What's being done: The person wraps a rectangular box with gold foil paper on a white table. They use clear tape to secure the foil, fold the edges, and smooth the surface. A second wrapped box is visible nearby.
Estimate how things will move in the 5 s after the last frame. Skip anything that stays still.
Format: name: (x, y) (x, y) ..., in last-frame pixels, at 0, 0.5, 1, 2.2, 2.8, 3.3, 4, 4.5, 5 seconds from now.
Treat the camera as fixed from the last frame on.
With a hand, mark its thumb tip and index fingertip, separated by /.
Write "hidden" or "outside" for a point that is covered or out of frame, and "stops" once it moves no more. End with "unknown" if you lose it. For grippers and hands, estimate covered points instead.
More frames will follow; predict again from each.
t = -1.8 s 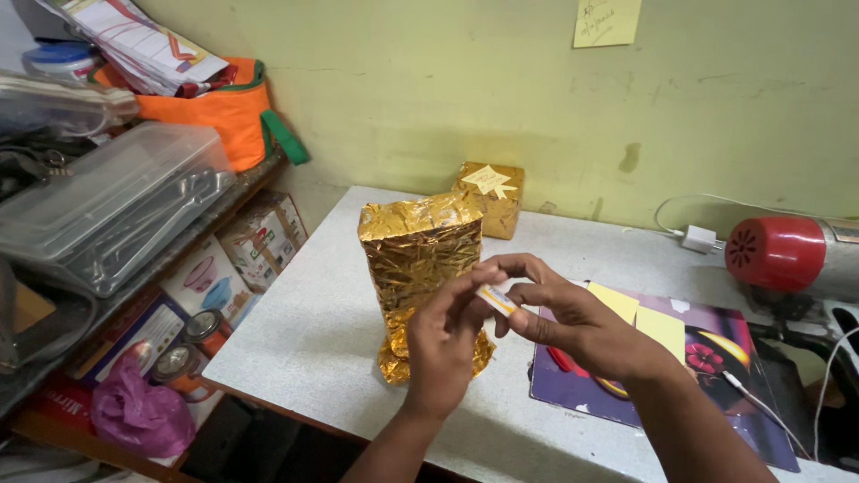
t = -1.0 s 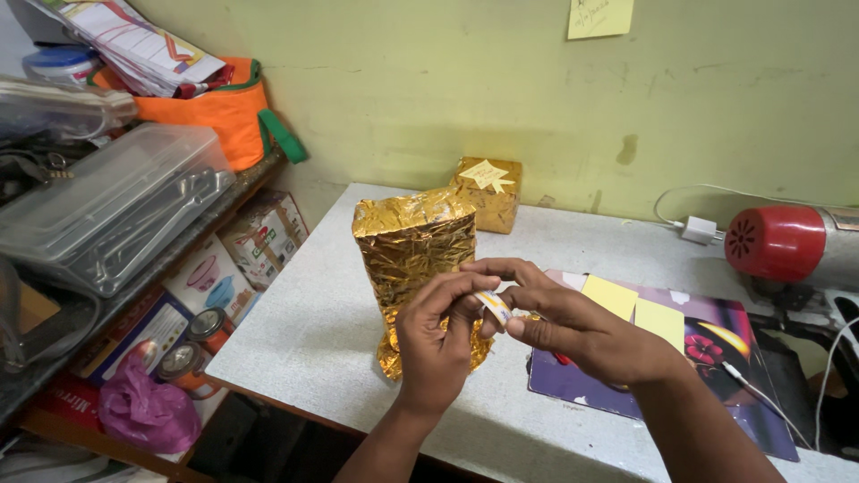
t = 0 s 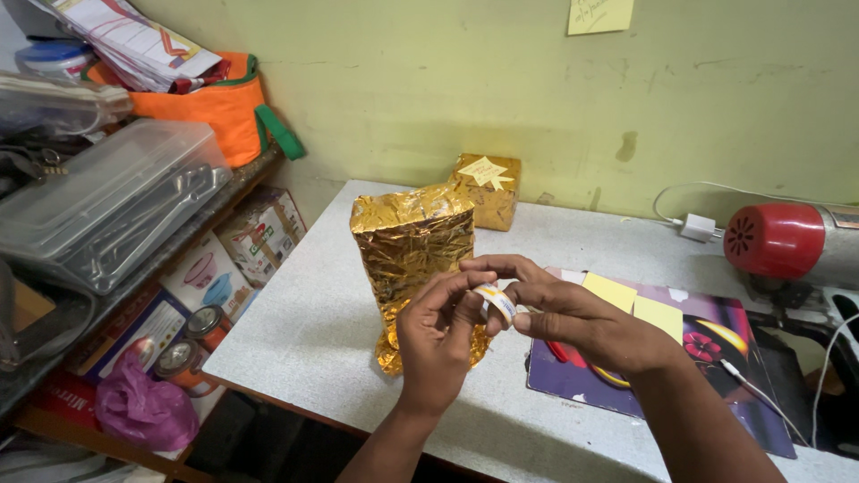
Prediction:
small roll of clear tape: (495, 305) (497, 302) (495, 305) (507, 309) (507, 310) (506, 321) (509, 314) (504, 330) hidden
left hand: (479, 291)/(490, 276) (477, 302)/(494, 285) (482, 293)/(496, 285) (489, 308)/(494, 287) (491, 310)/(499, 287) (494, 312)/(500, 303) (492, 309)/(510, 299) (490, 360)/(497, 358) (400, 348)/(372, 307)
right hand: (516, 318)/(490, 331) (505, 300)/(481, 310) (510, 323)/(477, 318) (531, 323)/(500, 329) (524, 324)/(514, 340) (517, 337)/(514, 356) (535, 340)/(515, 348) (500, 352)/(513, 347) (525, 344)/(544, 306)

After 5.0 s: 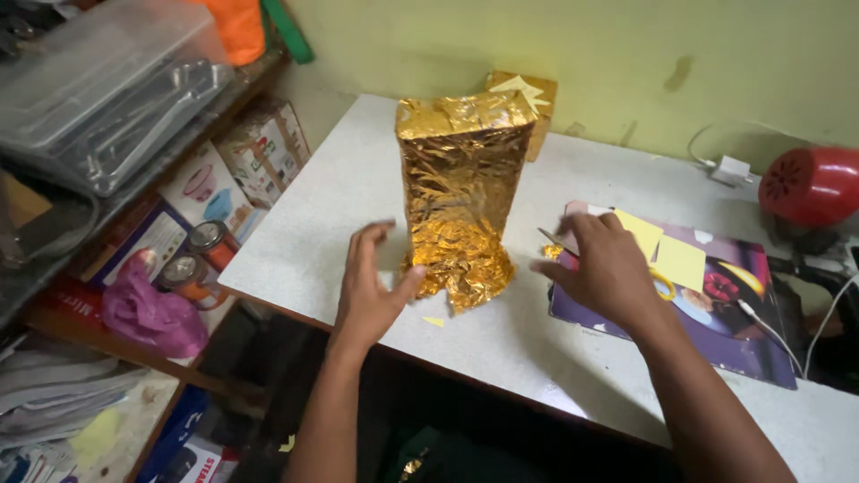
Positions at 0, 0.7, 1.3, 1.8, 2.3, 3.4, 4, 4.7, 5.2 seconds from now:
long rectangular box in gold foil: (460, 192) (465, 182) (441, 181) (447, 212) (447, 225) (460, 198) (463, 194) (463, 193) (457, 215)
left hand: (416, 269)/(388, 227) (444, 227)/(422, 185) (414, 194)/(436, 162) (432, 255)/(415, 210) (395, 184)/(405, 191) (441, 275)/(426, 242) (458, 245)/(409, 195) (468, 259)/(424, 206) (481, 309)/(415, 235)
right hand: (541, 273)/(564, 237) (488, 219)/(497, 173) (541, 214)/(558, 171) (547, 228)/(529, 211) (498, 253)/(513, 215) (522, 224)/(518, 196) (485, 257)/(509, 192) (513, 208)/(515, 187) (501, 258)/(505, 195)

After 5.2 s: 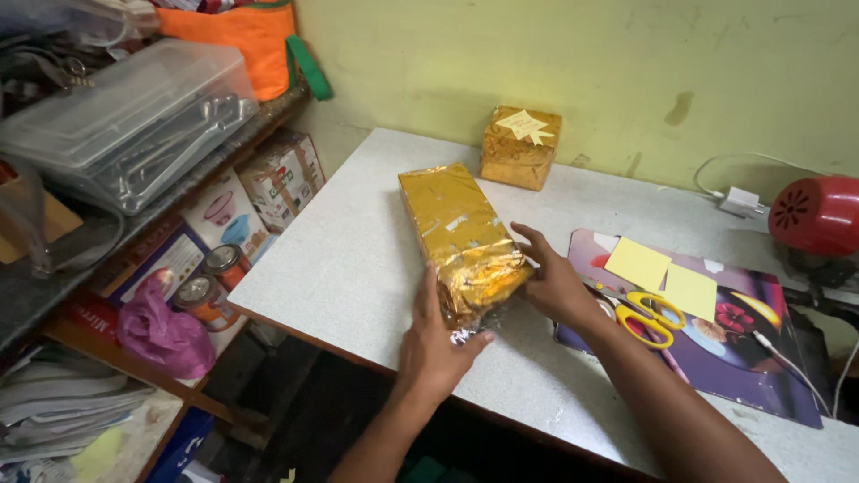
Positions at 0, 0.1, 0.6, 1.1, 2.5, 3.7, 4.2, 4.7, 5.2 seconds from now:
left hand: (487, 337)/(422, 261) (486, 320)/(422, 259) (490, 243)/(499, 235) (478, 293)/(508, 244) (535, 301)/(528, 271) (492, 310)/(499, 300) (495, 306)/(495, 296) (503, 313)/(503, 307) (502, 315)/(506, 304)
right hand: (508, 286)/(512, 223) (509, 300)/(515, 232) (494, 327)/(458, 296) (479, 328)/(466, 309) (584, 217)/(567, 239) (519, 316)/(524, 309) (520, 290)/(507, 269) (517, 295)/(509, 276) (515, 310)/(510, 295)

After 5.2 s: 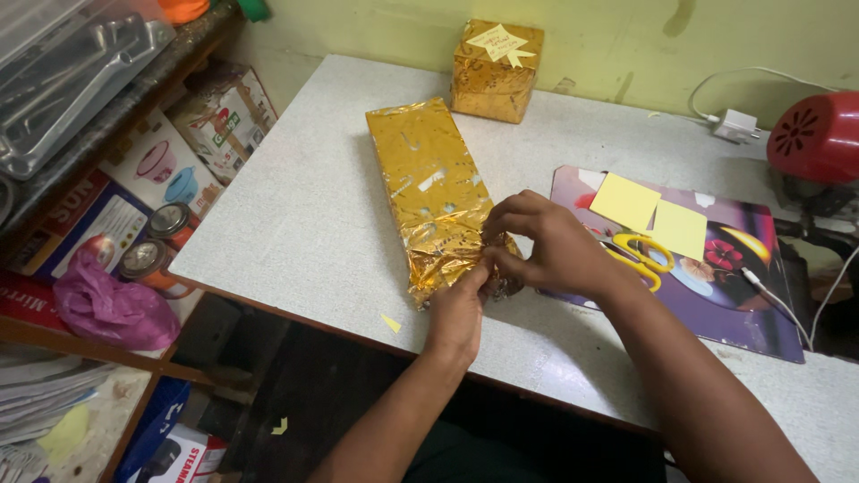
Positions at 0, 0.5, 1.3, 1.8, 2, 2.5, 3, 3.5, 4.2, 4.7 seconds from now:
left hand: (481, 262)/(485, 250) (486, 265)/(489, 256) (479, 268)/(485, 262) (507, 285)/(508, 288) (512, 292)/(495, 278) (504, 287)/(503, 294) (479, 265)/(479, 273) (468, 257)/(455, 262) (471, 288)/(481, 282) (473, 287)/(483, 277)
right hand: (495, 257)/(489, 242) (484, 241)/(484, 228) (495, 235)/(475, 223) (508, 244)/(475, 221) (503, 239)/(471, 221) (512, 241)/(474, 219) (512, 234)/(473, 218) (509, 228)/(464, 212) (510, 234)/(478, 212) (493, 262)/(490, 258)

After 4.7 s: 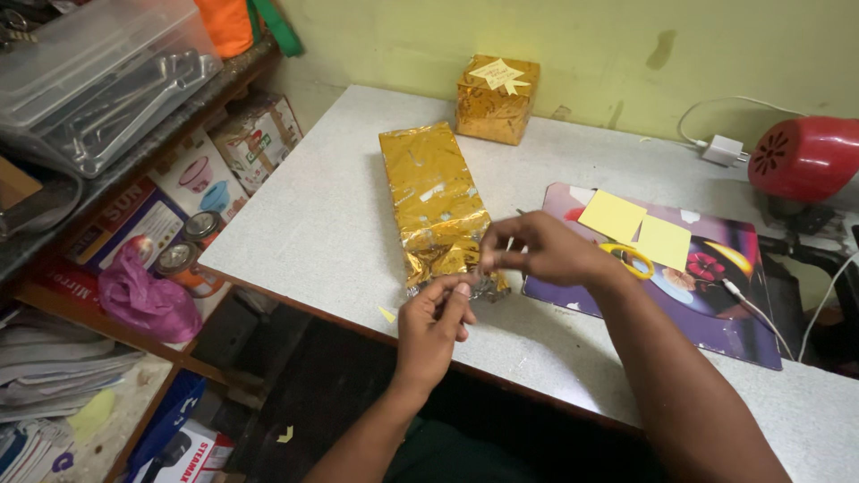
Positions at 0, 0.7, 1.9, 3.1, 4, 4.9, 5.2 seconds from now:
left hand: (468, 291)/(479, 283) (435, 281)/(441, 272) (420, 289)/(401, 261) (450, 249)/(446, 241) (447, 268)/(453, 244) (457, 244)/(446, 242) (450, 259)/(448, 243)
right hand: (486, 267)/(484, 265) (514, 237)/(522, 235) (491, 278)/(497, 236) (470, 247)/(466, 232) (478, 253)/(470, 237) (467, 257)/(468, 237) (476, 254)/(471, 238)

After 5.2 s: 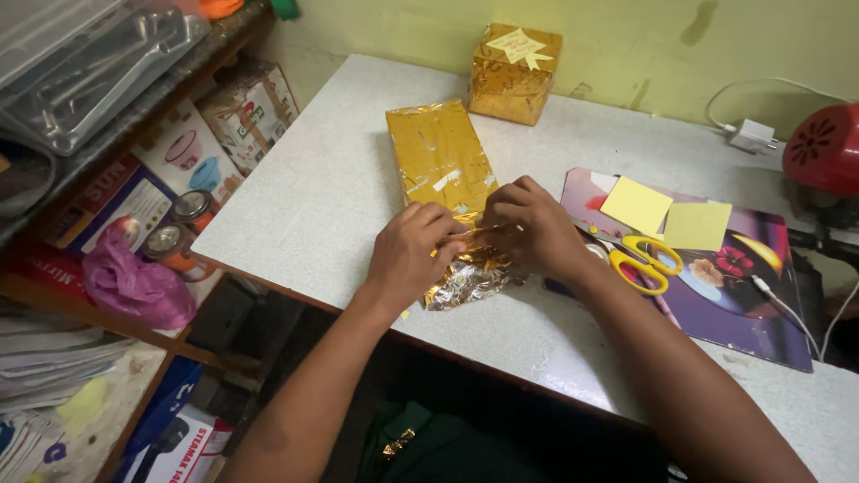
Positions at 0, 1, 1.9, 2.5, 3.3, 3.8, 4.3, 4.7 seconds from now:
left hand: (462, 248)/(460, 231) (484, 237)/(465, 229) (474, 249)/(474, 210) (462, 250)/(498, 229) (465, 253)/(492, 235) (459, 243)/(491, 236) (452, 240)/(480, 233) (489, 313)/(467, 261)
right hand: (488, 242)/(484, 225) (538, 288)/(547, 266) (512, 262)/(515, 256) (539, 254)/(534, 245) (539, 267)/(514, 259) (549, 253)/(531, 225) (517, 278)/(490, 259) (515, 302)/(508, 265)

